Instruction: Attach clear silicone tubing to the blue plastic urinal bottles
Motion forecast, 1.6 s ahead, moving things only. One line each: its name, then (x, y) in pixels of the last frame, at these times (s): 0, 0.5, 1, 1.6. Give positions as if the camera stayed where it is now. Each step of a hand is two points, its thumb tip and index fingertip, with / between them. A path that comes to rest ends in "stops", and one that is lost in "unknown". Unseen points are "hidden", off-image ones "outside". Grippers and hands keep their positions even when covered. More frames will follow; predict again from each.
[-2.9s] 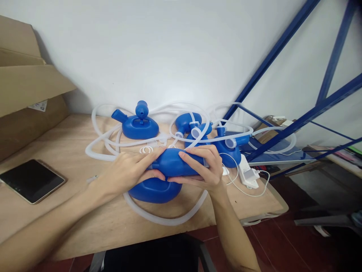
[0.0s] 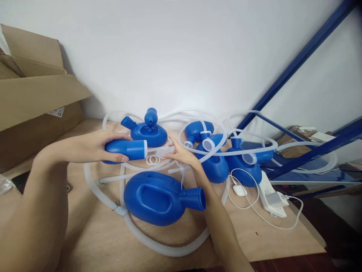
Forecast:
blue plastic funnel receiver: (126, 150) (147, 147) (136, 152) (124, 158)
white plastic cap with strap: (145, 149) (167, 146) (184, 158) (168, 156)
left hand: (129, 156)/(133, 141) (152, 161)/(154, 139) unknown
right hand: (163, 154)/(167, 135) (162, 156)/(168, 158) (189, 151)/(187, 160) (171, 152)/(167, 149)

